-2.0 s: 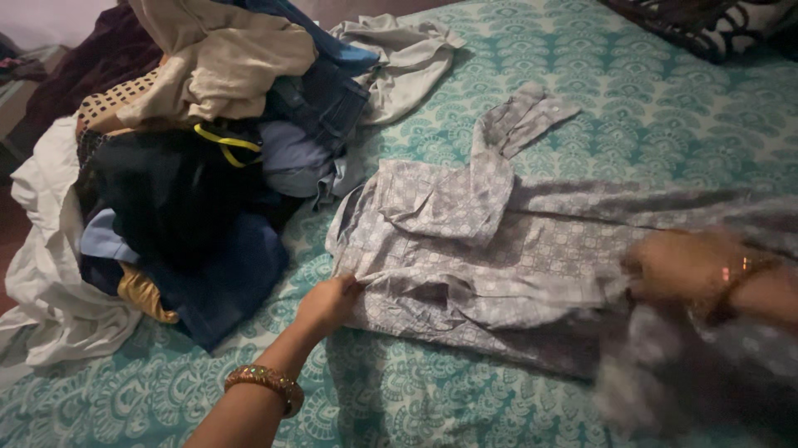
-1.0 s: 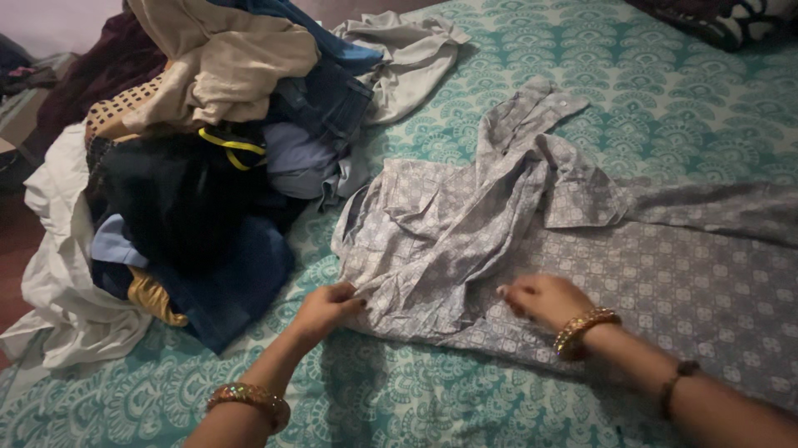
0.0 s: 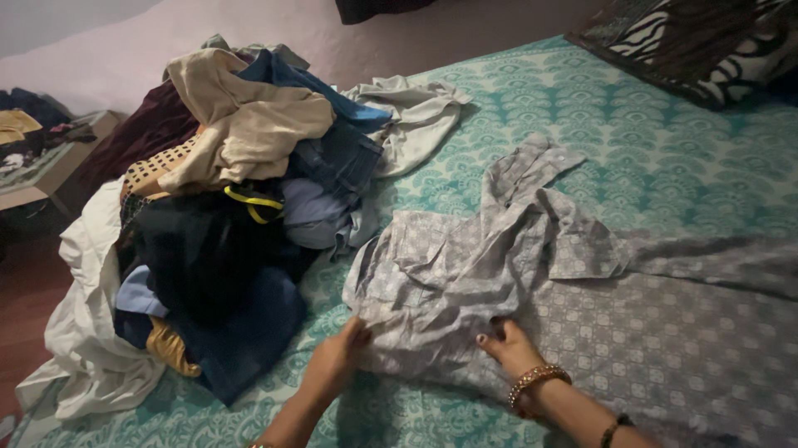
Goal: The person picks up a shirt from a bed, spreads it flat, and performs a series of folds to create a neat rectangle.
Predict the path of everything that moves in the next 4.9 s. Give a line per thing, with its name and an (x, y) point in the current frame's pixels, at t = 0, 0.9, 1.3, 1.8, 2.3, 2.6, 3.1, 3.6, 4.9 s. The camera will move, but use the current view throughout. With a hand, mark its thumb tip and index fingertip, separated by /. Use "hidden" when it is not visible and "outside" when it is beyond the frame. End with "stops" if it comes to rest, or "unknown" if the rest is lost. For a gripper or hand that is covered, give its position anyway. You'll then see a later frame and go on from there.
grey patterned shirt: (574, 311) (570, 307) (575, 304) (565, 310) (573, 303) (572, 301) (568, 291) (576, 289) (584, 301)
left hand: (364, 340)/(361, 333) (374, 323)/(371, 323) (372, 319)/(369, 316) (382, 318)/(371, 309) (374, 320)/(367, 314) (378, 319)/(367, 319) (380, 302)/(372, 298) (432, 282)/(443, 261) (551, 312)/(545, 299)
right hand: (478, 339)/(483, 330) (484, 333)/(502, 324) (515, 325)/(519, 313) (543, 373)/(539, 347) (542, 359)/(545, 350) (510, 358)/(517, 348) (517, 313)/(528, 308) (547, 340)/(548, 321) (762, 333)/(750, 313)

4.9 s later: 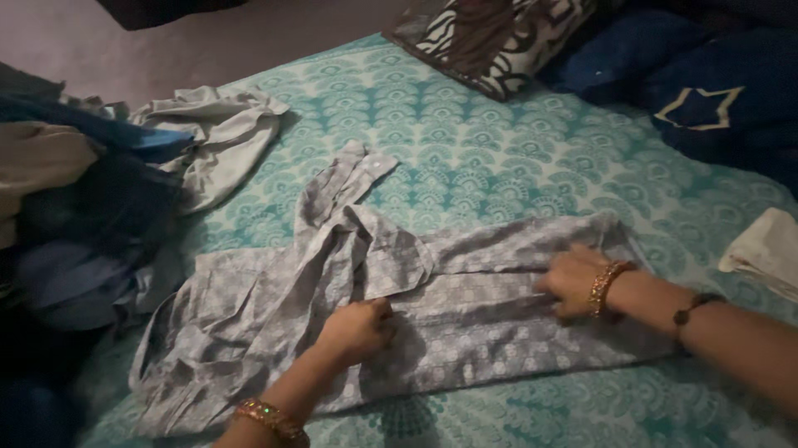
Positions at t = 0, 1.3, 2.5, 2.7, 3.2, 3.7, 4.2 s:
grey patterned shirt: (418, 311) (430, 295) (421, 291) (425, 296) (435, 312) (409, 314) (410, 321)
left hand: (390, 330)/(384, 316) (420, 310)/(427, 291) (405, 324)/(420, 306) (401, 334)/(418, 307) (390, 328)/(401, 302) (300, 298)/(290, 278) (291, 347)/(268, 343)
right hand: (558, 311)/(550, 292) (633, 297)/(635, 289) (606, 263)/(605, 264) (605, 290)/(595, 286) (485, 331)/(474, 310) (406, 278)/(406, 259) (408, 278)/(403, 263)

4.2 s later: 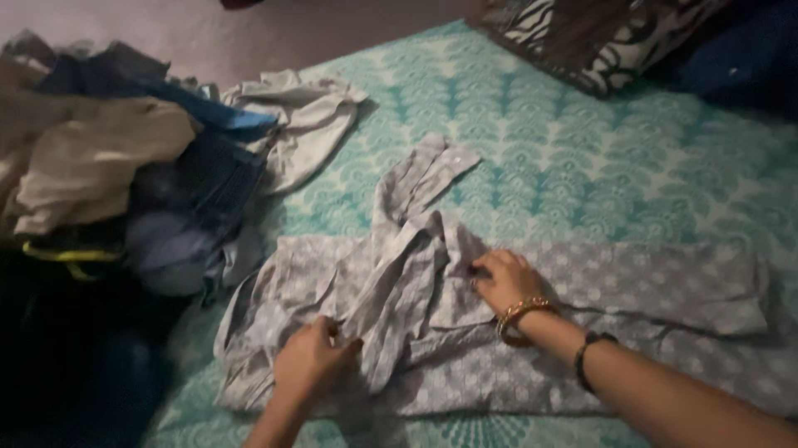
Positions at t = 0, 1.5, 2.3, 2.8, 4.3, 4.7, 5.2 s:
grey patterned shirt: (480, 330) (486, 341) (489, 342) (489, 326) (489, 333) (496, 334) (505, 330)
left hand: (354, 339)/(332, 330) (268, 341)/(268, 317) (266, 352)/(253, 351) (246, 348)/(235, 331) (248, 348)/(245, 330) (280, 354)/(266, 330) (357, 373)/(361, 346)
right hand: (480, 282)/(476, 265) (379, 290)/(380, 266) (366, 272)/(362, 253) (392, 295)/(369, 276) (545, 215)/(543, 210) (552, 292)/(522, 272) (518, 259)/(506, 246)

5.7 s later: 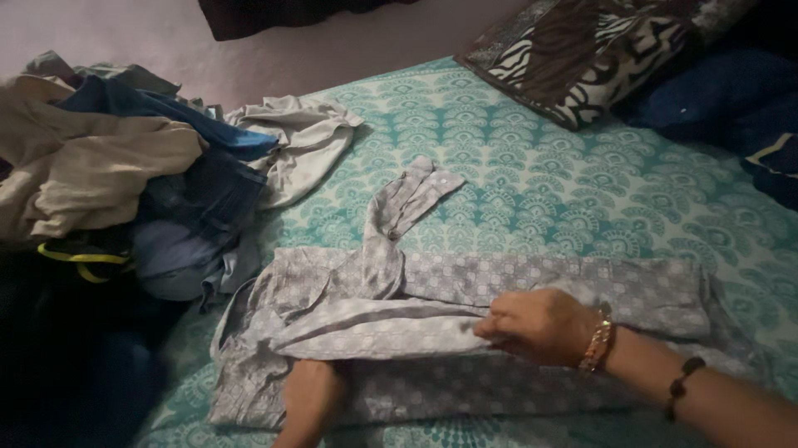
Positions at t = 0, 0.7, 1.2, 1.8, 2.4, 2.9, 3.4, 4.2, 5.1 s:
left hand: (332, 368)/(327, 365) (318, 336)/(321, 328) (299, 360)/(306, 354) (270, 357)/(265, 317) (259, 347)/(263, 326) (293, 355)/(289, 324) (270, 374)/(275, 359) (354, 357)/(361, 333) (448, 336)/(458, 312)
right hand: (489, 334)/(486, 327) (549, 279)/(535, 267) (527, 341)/(516, 311) (372, 338)/(350, 326) (416, 290)/(404, 283) (430, 261)/(420, 253) (468, 351)/(446, 313) (562, 279)/(553, 274) (630, 254)/(614, 246)

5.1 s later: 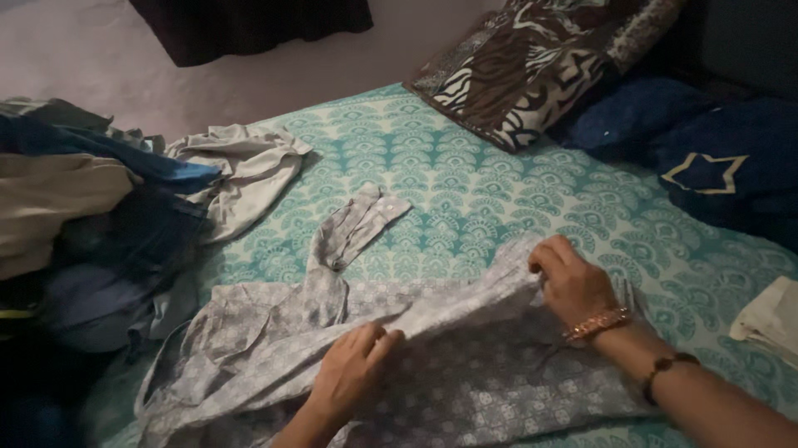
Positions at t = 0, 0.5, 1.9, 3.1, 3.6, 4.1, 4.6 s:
grey patterned shirt: (411, 361) (410, 359) (413, 361) (401, 371) (396, 366) (401, 364) (402, 357)
left hand: (384, 365)/(393, 339) (398, 405)/(415, 377) (504, 372)/(510, 360) (293, 343)/(282, 316) (255, 337)/(252, 321) (263, 325)/(263, 314) (235, 367)/(241, 375)
right hand: (550, 273)/(535, 266) (566, 323)/(548, 313) (546, 338)/(529, 328) (377, 347)/(369, 334) (327, 312)/(338, 288) (332, 298)/(348, 294) (336, 364)/(337, 359)

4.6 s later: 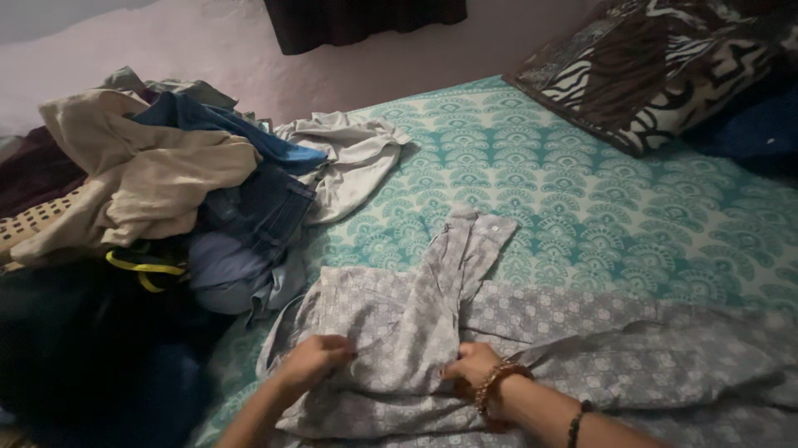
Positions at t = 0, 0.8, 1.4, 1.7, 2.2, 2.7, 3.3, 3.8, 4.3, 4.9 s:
grey patterned shirt: (517, 371) (521, 376) (519, 376) (515, 379) (527, 385) (536, 384) (550, 389) (539, 388) (522, 381) (526, 379)
left hand: (348, 354)/(351, 362) (390, 358)/(406, 362) (432, 318)/(438, 320) (425, 364)/(434, 373) (464, 355)/(465, 337) (440, 378)/(434, 368) (375, 313)/(371, 303) (355, 354)/(361, 346) (372, 342)/(365, 332) (512, 420)/(524, 356)
right hand: (444, 366)/(443, 361) (495, 362)/(476, 338) (477, 293)/(482, 296) (509, 314)/(509, 316) (510, 288)/(511, 286) (576, 222)/(579, 218) (718, 140)/(734, 160) (730, 279)/(747, 297) (683, 346)/(675, 336) (667, 361)/(659, 337)

